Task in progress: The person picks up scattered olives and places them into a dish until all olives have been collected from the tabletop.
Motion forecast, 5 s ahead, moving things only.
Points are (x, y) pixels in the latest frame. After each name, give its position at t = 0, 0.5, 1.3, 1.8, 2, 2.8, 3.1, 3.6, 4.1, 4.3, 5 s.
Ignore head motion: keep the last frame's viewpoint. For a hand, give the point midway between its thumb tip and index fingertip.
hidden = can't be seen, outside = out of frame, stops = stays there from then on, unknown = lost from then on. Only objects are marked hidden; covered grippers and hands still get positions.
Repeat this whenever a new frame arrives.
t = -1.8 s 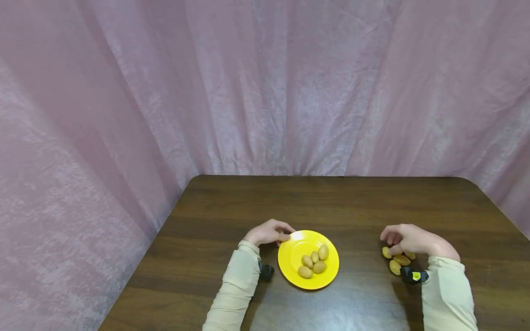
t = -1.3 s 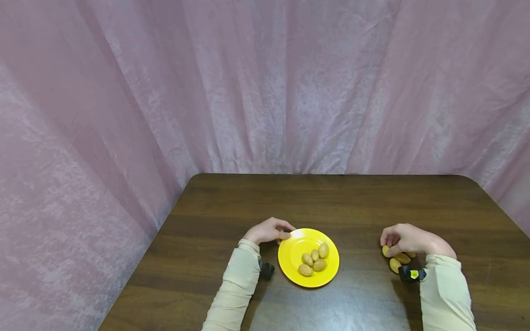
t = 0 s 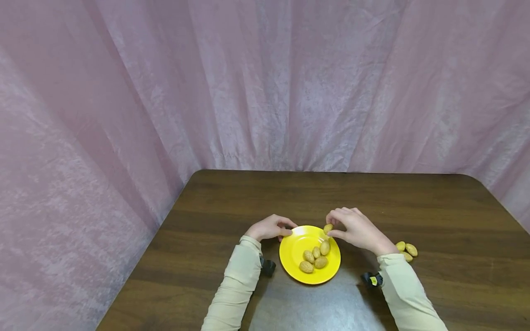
yellow-green olive: (328, 229) (318, 238) (310, 244) stops
right hand: (324, 231) (313, 239) (308, 242) (309, 242) (309, 241) (356, 226) (371, 226) (393, 237) (397, 243) (397, 244) (393, 240)

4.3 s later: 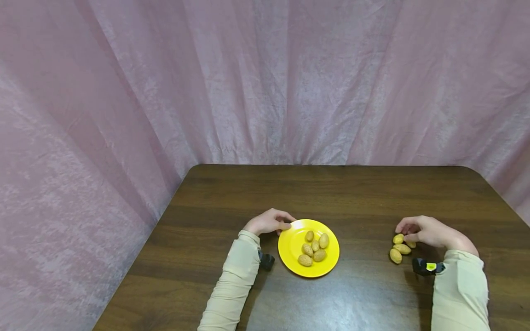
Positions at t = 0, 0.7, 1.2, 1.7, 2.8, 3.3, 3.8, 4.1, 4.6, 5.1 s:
yellow-green olive: (398, 238) (392, 233) (371, 218) (339, 219) (316, 234) stops
right hand: (396, 237) (392, 233) (370, 218) (336, 218) (313, 230) (313, 230) (317, 225) (337, 218) (381, 215) (404, 232)

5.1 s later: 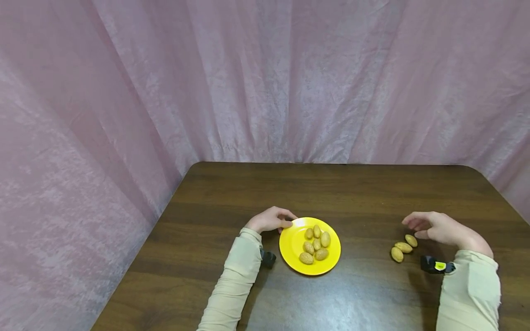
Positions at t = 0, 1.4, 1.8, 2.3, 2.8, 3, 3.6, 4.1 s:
yellow-green olive: (411, 240) (407, 232) (394, 221) (369, 217) (350, 219) (345, 219) (325, 223) (311, 233)
right hand: (406, 231) (399, 233) (387, 222) (363, 219) (344, 221) (339, 221) (320, 226) (307, 233)

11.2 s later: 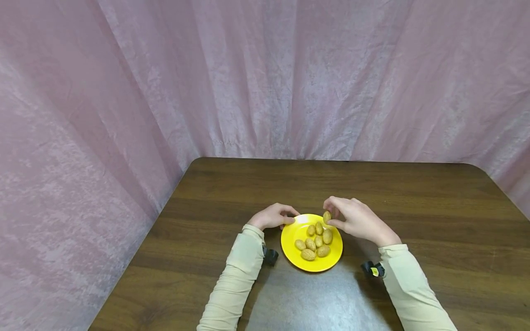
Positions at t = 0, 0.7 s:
yellow-green olive: (327, 218) (306, 229)
right hand: (323, 217) (302, 230)

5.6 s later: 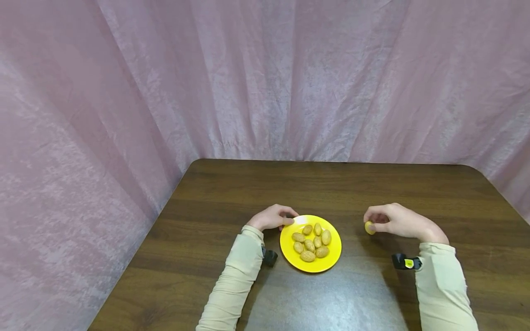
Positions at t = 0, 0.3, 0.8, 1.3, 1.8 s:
yellow-green olive: (369, 227) (360, 226) (339, 226) (318, 233) (310, 234)
right hand: (364, 227) (355, 225) (336, 226) (314, 232) (310, 234)

